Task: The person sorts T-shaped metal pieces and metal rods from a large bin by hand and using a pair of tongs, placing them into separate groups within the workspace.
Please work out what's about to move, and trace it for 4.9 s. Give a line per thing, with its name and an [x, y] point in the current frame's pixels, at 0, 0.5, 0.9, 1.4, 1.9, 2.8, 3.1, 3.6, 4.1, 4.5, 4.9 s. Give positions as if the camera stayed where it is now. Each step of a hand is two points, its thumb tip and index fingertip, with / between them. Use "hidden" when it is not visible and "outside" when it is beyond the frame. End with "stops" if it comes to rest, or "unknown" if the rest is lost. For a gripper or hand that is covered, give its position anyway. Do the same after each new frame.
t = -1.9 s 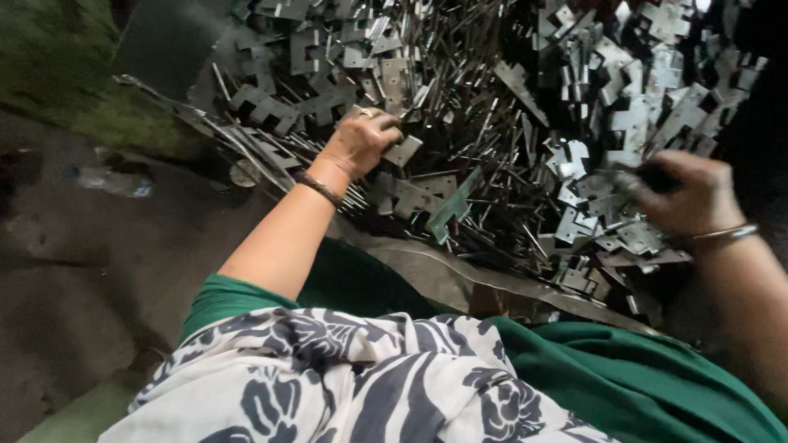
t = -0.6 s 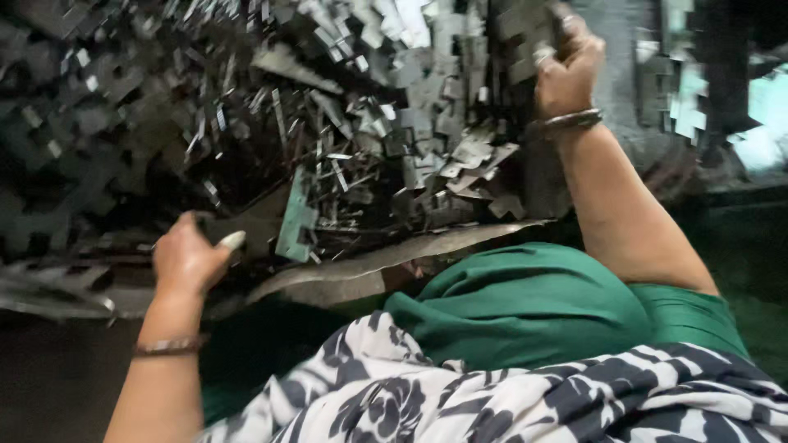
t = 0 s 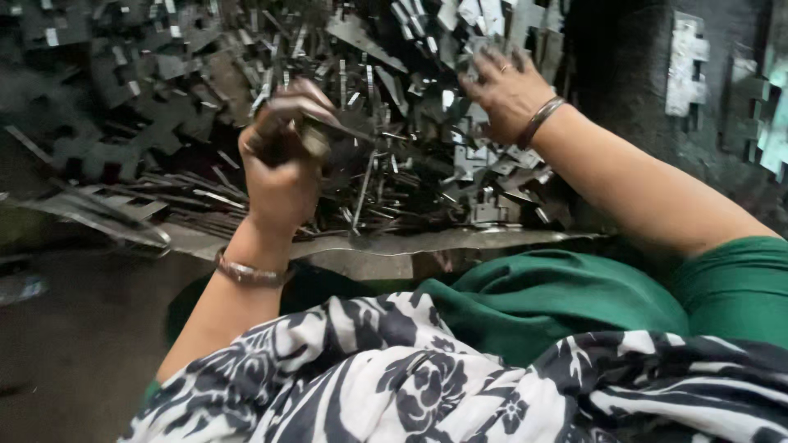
notched metal hinge leaf: [314, 117] [209, 133] [241, 134] [380, 126] [751, 34] [712, 76] [712, 76] hidden hidden hidden hidden
T-shaped metal hinge leaf: [478, 68] [491, 85] [551, 63] [394, 136] [756, 35] [720, 79] [720, 79] hidden hidden hidden hidden
notched metal hinge leaf: hidden [338, 149] [338, 149] [353, 150] [367, 152] [179, 58] [366, 166] [378, 132] [699, 15] [723, 49] [723, 49]
T-shaped metal hinge leaf: hidden hidden hidden hidden hidden [521, 106] [565, 39] [403, 145] [706, 15] [729, 56] [729, 56]
left hand: [313, 131]/[316, 101] [269, 137]/[255, 102] [291, 111]/[278, 109] [357, 94]/[390, 95] [372, 162]/[370, 120] [282, 103]/[256, 49] [351, 164]/[360, 158] [375, 110]/[399, 113] [257, 77]/[223, 40] [259, 112]/[218, 61] [267, 92]/[217, 49]
right hand: [484, 130]/[470, 78] [513, 87]/[510, 61] [560, 64]/[550, 50] [413, 171]/[379, 101] [698, 79]/[748, 12] [510, 114]/[499, 106] [581, 86]/[589, 45] [431, 153]/[407, 111] [650, 67]/[653, 32] [644, 71]/[654, 35] [455, 77]/[470, 50]

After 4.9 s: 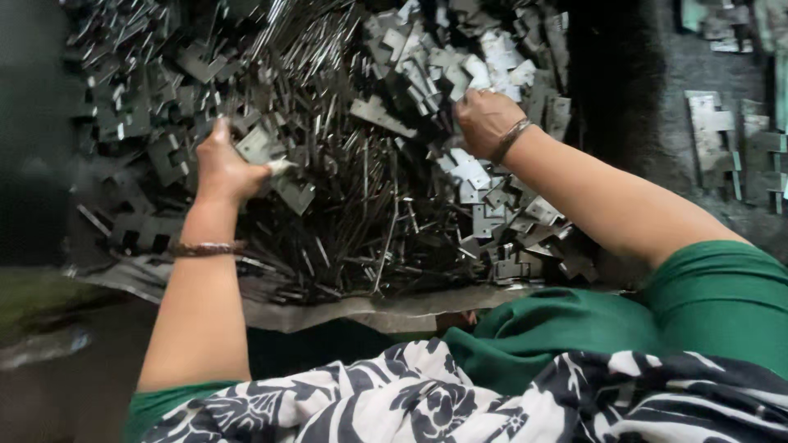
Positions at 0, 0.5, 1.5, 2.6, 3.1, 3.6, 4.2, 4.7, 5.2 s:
notched metal hinge leaf: [273, 166] [174, 172] [392, 216] [695, 123] [695, 123] hidden hidden hidden hidden
T-shaped metal hinge leaf: [453, 108] [489, 127] [415, 223] [707, 126] [707, 126] hidden hidden hidden hidden
notched metal hinge leaf: hidden hidden hidden hidden [225, 171] [238, 186] [308, 194] [272, 179] [375, 191]
T-shaped metal hinge leaf: hidden hidden hidden hidden hidden [465, 159] [497, 169] [517, 159] [575, 166]
left hand: [284, 161]/[241, 128] [213, 129]/[217, 128] [372, 182]/[405, 174] [273, 182]/[235, 167] [276, 187]/[232, 168] [267, 192]/[230, 176] [256, 227]/[259, 204] [329, 213]/[321, 173] [350, 228]/[353, 205]
right hand: [457, 140]/[470, 115] [509, 134]/[507, 128] [431, 228]/[380, 206] [494, 147]/[494, 126] [472, 192]/[456, 165] [498, 173]/[493, 159] [506, 181]/[501, 158] [524, 166]/[520, 141] [584, 132]/[580, 131]

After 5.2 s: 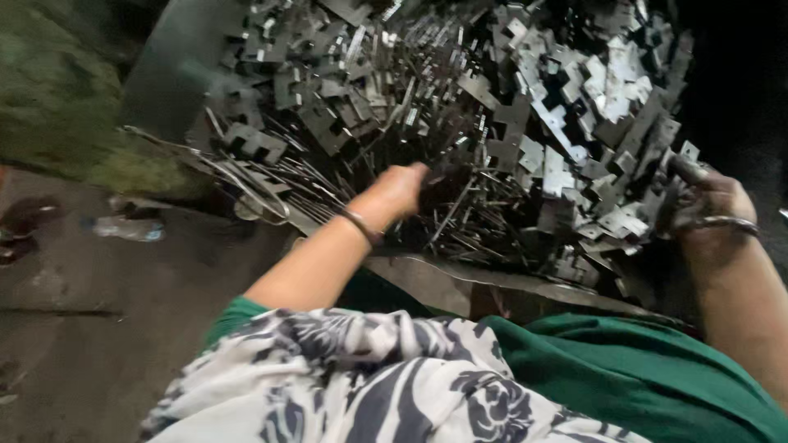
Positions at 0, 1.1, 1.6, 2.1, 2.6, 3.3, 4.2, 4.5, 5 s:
notched metal hinge leaf: [446, 170] outside outside hidden hidden hidden hidden hidden hidden
T-shaped metal hinge leaf: [671, 194] outside outside hidden hidden hidden hidden hidden hidden
notched metal hinge leaf: hidden [461, 197] [482, 180] [395, 115] [469, 211] [470, 203] outside stops
T-shaped metal hinge leaf: hidden hidden hidden [565, 106] [627, 127] [485, 216] outside stops
notched metal hinge leaf: hidden hidden hidden hidden hidden hidden [298, 139] [289, 143] [414, 177]
left hand: [408, 200]/[417, 179] [437, 216]/[455, 175] [433, 168]/[436, 141] [423, 160]/[432, 105] [450, 207]/[461, 187] [458, 166]/[494, 183] [302, 152]/[279, 131] [289, 143]/[273, 128] [402, 196]/[408, 180]
right hand: [685, 164]/[681, 162] outside [608, 155]/[612, 129] [574, 170]/[576, 148] [631, 176]/[629, 131] [495, 237]/[463, 186] outside outside [607, 145]/[623, 120]

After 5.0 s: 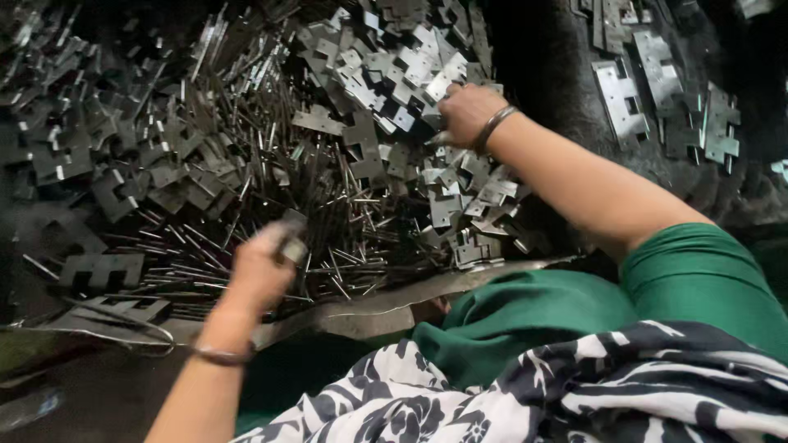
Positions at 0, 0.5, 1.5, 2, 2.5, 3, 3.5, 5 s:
notched metal hinge leaf: [291, 234] [334, 266] [336, 227] [369, 151] [427, 137] [599, 67] [603, 94] hidden
T-shaped metal hinge leaf: hidden [442, 83] [323, 165] [367, 142] [432, 135] [604, 67] [611, 96] hidden
notched metal hinge leaf: hidden hidden hidden hidden hidden hidden [157, 181] [220, 197]
left hand: [294, 252]/[293, 235] [320, 269]/[327, 259] [317, 204]/[344, 192] [277, 173]/[233, 142] [233, 192]/[223, 164] [194, 186]/[195, 166] [148, 207]/[159, 177] [223, 208]/[232, 182]
right hand: [448, 139]/[452, 113] [447, 106]/[450, 101] [335, 175]/[337, 167] [405, 160]/[388, 122] [451, 154]/[436, 121] [601, 103]/[615, 47] [509, 126]/[503, 95] [400, 164]/[385, 134]

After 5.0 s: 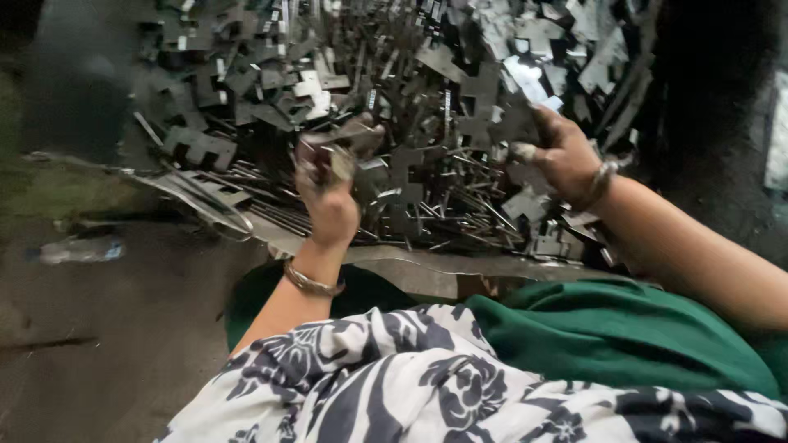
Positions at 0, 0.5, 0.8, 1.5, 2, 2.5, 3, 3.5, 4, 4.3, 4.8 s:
notched metal hinge leaf: [339, 139] [450, 158] [452, 136] [455, 171] [536, 165] [654, 87] hidden hidden hidden hidden hidden
T-shaped metal hinge leaf: [520, 123] [554, 147] [570, 129] [468, 175] [543, 165] [658, 91] hidden hidden hidden hidden hidden
notched metal hinge leaf: hidden hidden hidden hidden hidden [396, 189] [484, 200] [462, 174] [378, 185] [395, 197] [427, 162]
T-shaped metal hinge leaf: hidden hidden hidden hidden hidden hidden hidden hidden [520, 183] [525, 148] [453, 145]
left hand: [340, 151]/[353, 126] [446, 155]/[446, 150] [434, 144]/[439, 131] [450, 163]/[473, 155] [287, 137]/[298, 121] [376, 199]/[395, 172] [481, 247]/[497, 238] [450, 178]/[450, 136] [382, 166]/[389, 148] [405, 183]/[421, 162] [410, 138]/[456, 132]
right hand: [513, 149]/[506, 112] [547, 143]/[542, 116] [569, 136]/[562, 119] [481, 191]/[458, 139] [541, 168]/[528, 151] [688, 127]/[685, 81] [584, 126]/[581, 159] [488, 163]/[486, 126] [535, 196]/[513, 177] [546, 178]/[514, 178] [472, 218]/[433, 178]

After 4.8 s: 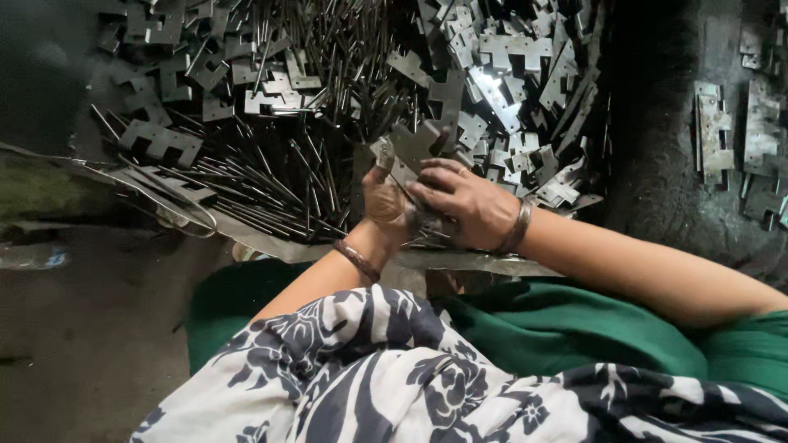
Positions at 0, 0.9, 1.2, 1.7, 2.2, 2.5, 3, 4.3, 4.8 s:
notched metal hinge leaf: [400, 170] [716, 93] [693, 109] hidden hidden hidden hidden hidden hidden
T-shaped metal hinge leaf: [425, 154] [724, 95] [700, 110] hidden hidden hidden hidden hidden hidden
notched metal hinge leaf: hidden hidden [365, 216] [370, 193] [300, 94] [377, 150] [394, 177] [785, 110] hidden
T-shaped metal hinge leaf: hidden hidden hidden [529, 164] [567, 135] [567, 164] [506, 154] outside hidden
notched metal hinge leaf: hidden hidden hidden hidden hidden hidden hidden [305, 83] [360, 127]
left hand: [384, 146]/[428, 142] [382, 220]/[389, 152] [380, 224]/[376, 153] [368, 218]/[383, 170] [326, 113]/[327, 91] [387, 146]/[387, 123] [402, 159]/[412, 148] [304, 97]/[296, 76] [370, 137]/[367, 132]
right hand: [443, 224]/[405, 184] [688, 116]/[701, 87] [670, 139]/[687, 109] [560, 167]/[540, 151] [594, 116]/[588, 117] [582, 121]/[554, 137] [508, 168]/[508, 140] [689, 113]/[720, 71] [548, 106]/[540, 97]

